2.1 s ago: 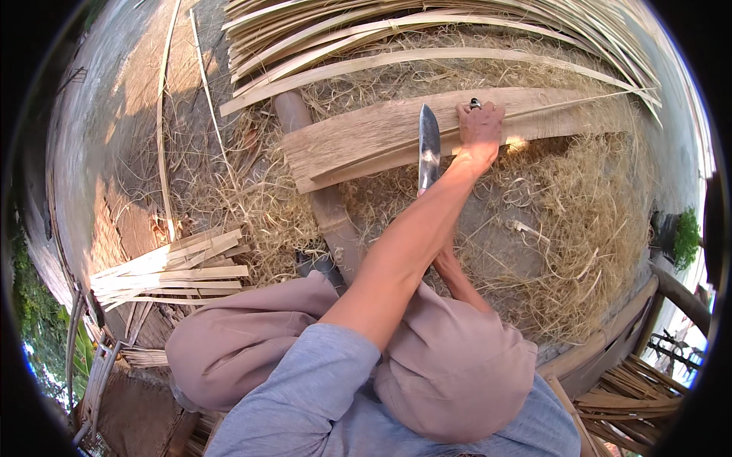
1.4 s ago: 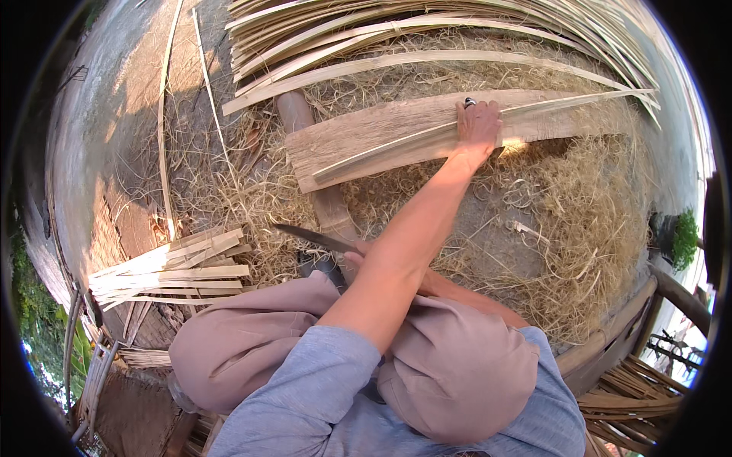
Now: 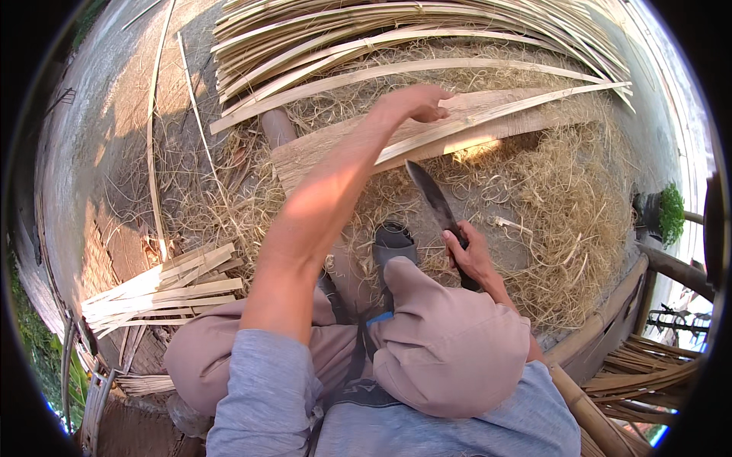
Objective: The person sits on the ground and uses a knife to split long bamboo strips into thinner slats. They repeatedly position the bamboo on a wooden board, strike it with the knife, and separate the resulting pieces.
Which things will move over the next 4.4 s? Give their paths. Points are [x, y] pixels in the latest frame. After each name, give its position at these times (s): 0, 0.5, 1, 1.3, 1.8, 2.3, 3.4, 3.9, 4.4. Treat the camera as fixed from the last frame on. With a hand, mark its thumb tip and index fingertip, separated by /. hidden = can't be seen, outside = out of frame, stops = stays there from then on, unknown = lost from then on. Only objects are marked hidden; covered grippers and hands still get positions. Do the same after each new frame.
large knife with black handle: [440, 211] [508, 203] [518, 215] [483, 156] [465, 169] [444, 161] [435, 154] [412, 167] [370, 207]
long thin bamboo strip: [463, 123] [492, 116] [483, 100] [463, 133] [452, 139] [418, 147] [402, 147] [397, 150] [402, 156]
left hand: [451, 115]/[442, 98] [346, 182]/[343, 157] [346, 174]/[338, 188] [337, 200]/[322, 212] [326, 205]/[310, 222] [266, 235]/[256, 250] [258, 248]/[248, 259] [302, 217]/[288, 233] [318, 223]/[311, 203]
right hand: [443, 235]/[448, 239] [489, 223]/[490, 221] [497, 230]/[492, 234] [479, 187]/[492, 192] [433, 200]/[444, 212] [459, 186]/[473, 199] [448, 182]/[462, 194] [440, 179]/[455, 190] [397, 219]/[414, 225]

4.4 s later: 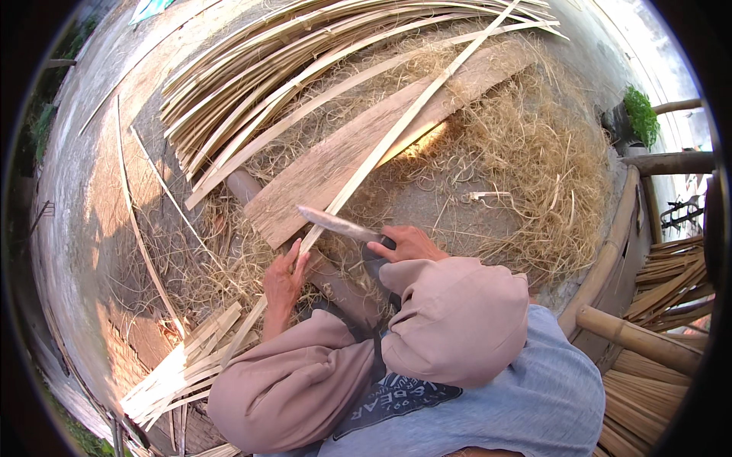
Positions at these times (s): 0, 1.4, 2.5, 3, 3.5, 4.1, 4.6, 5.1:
large knife with black handle: [349, 228] [366, 205] [360, 194] [394, 164] [416, 129] [477, 115] [421, 126] [419, 126]
long thin bamboo strip: [361, 173] [357, 173] [351, 178] [357, 178] [344, 185] [339, 196] stops
left hand: [308, 259]/[296, 243] [304, 259]/[294, 242] [305, 263]/[294, 247] [284, 280]/[281, 267] [252, 319]/[248, 306] [229, 350]/[223, 336] [243, 344]/[237, 331] [244, 341]/[238, 328]
right hand: [376, 230]/[396, 230] [394, 207]/[413, 208] [379, 209]/[396, 217] [407, 182]/[427, 190] [423, 150]/[444, 163] [460, 131]/[471, 151] [425, 152]/[443, 166] [438, 149]/[453, 162]

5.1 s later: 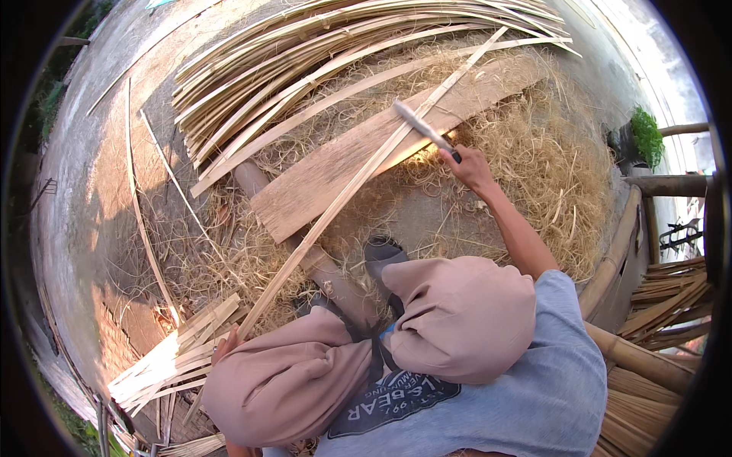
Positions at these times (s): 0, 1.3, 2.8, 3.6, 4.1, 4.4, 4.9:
large knife with black handle: [429, 133] [455, 123] [449, 126] [422, 131] [373, 196] [373, 168] [379, 172]
long thin bamboo strip: [345, 194] [354, 188] [350, 198] [339, 208] [346, 195] [340, 197] [338, 205]
left hand: [240, 334]/[234, 320] [303, 247]/[302, 237] [278, 288]/[275, 292] [247, 331]/[247, 346] [300, 251]/[293, 272] [278, 277]/[273, 300] [301, 253]/[298, 276]
right hand: [445, 157]/[459, 170] [452, 143]/[465, 163] [448, 141]/[460, 162] [426, 159]/[441, 172] [401, 192]/[422, 200] [400, 174]/[422, 185] [396, 190]/[413, 200]

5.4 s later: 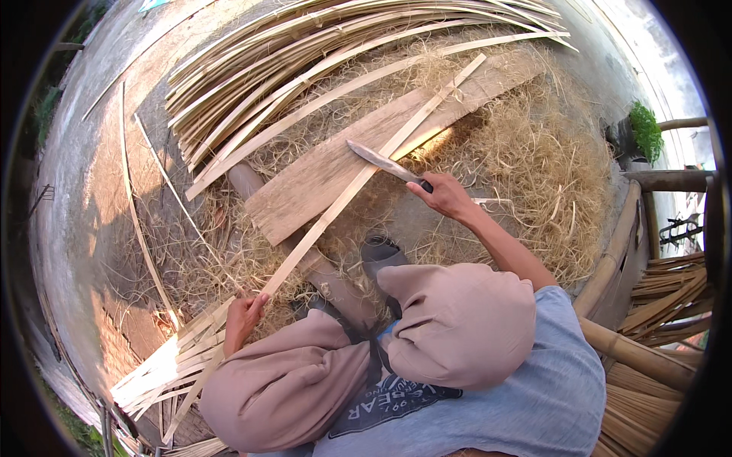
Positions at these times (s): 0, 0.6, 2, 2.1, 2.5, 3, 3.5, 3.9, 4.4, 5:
large knife with black handle: [392, 168] [343, 237] [385, 163] [374, 178] [394, 150] [410, 141] [445, 116] [437, 131] [465, 111] [433, 138]
long thin bamboo strip: [320, 226] [334, 207] [324, 208] [322, 207] [315, 227] [313, 235] [303, 241] [300, 249] [289, 256] [287, 263]
left hand: [265, 294]/[262, 316] [310, 248]/[304, 235] [300, 251]/[289, 261] [299, 251]/[288, 261] [266, 307]/[256, 316] [246, 317]/[244, 342] [234, 329]/[235, 350] [229, 327]/[232, 343] [228, 329]/[231, 339] [222, 338]/[225, 342]
right hand: [423, 171]/[442, 184] [376, 237]/[397, 238] [397, 190]/[420, 198] [395, 189]/[418, 197] [415, 161]/[436, 173] [425, 161]/[442, 171] [447, 132]/[460, 152] [448, 147]/[467, 164] [471, 128]/[483, 149] [449, 146]/[466, 164]

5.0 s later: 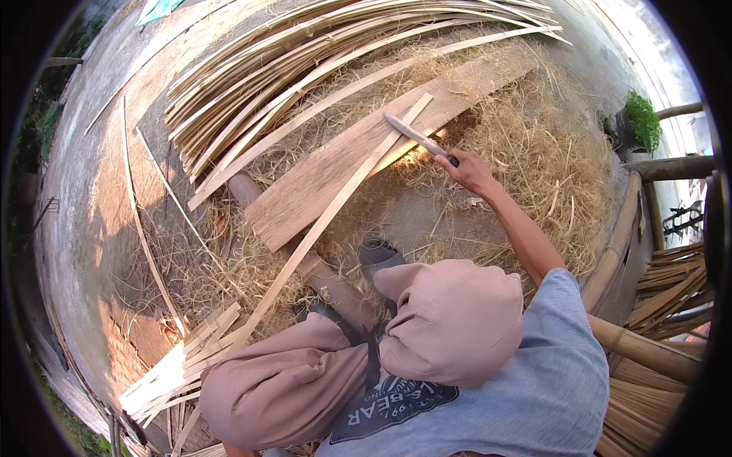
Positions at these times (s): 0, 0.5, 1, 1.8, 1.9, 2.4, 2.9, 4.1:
large knife with black handle: [423, 141] [435, 147] [362, 190] [382, 158] [384, 156] [389, 152] [364, 175] [428, 120]
long thin bamboo strip: [288, 271] [309, 224] [317, 226] [320, 225] [314, 222] [311, 231] [307, 236] [292, 259]
left hand: [227, 346]/[231, 350] [277, 286]/[269, 272] [301, 261]/[294, 249] [308, 250]/[304, 241] [306, 243]/[299, 235] [278, 277]/[277, 266] [288, 277]/[276, 289] [249, 340]/[239, 346]
right hand: [440, 148]/[458, 164] [432, 163]/[438, 180] [372, 211]/[393, 220] [401, 174]/[421, 170] [404, 171]/[423, 169] [407, 169]/[429, 175] [376, 194]/[397, 204] [431, 131]/[446, 151]

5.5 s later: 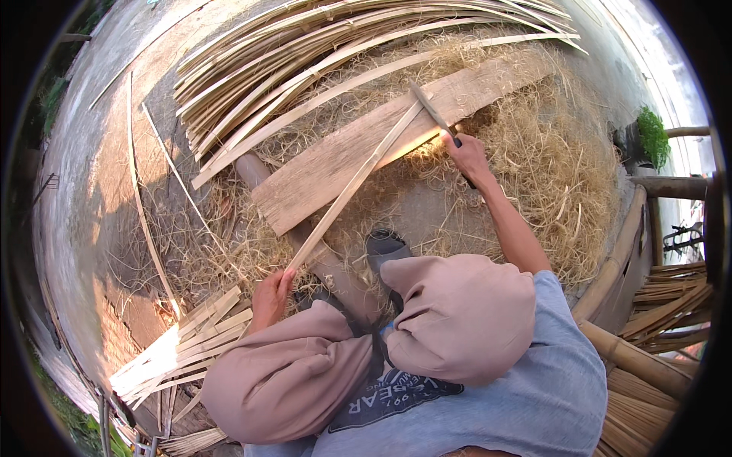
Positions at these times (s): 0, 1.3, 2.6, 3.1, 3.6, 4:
large knife with black handle: [438, 119] [428, 140] [381, 210] [435, 156] [378, 195] [416, 138]
long thin bamboo strip: [300, 258] [317, 234] [310, 239] [314, 228] stops
left hand: [290, 271]/[288, 287] [316, 239]/[312, 232] [312, 248]/[302, 259] [309, 240]/[305, 227] [316, 238]/[312, 228] [314, 231]/[312, 225]
right hand: [443, 134]/[459, 153] [433, 155]/[448, 177] [401, 211]/[408, 232] [425, 177]/[427, 171] [397, 221]/[412, 215] [428, 165]/[442, 166]

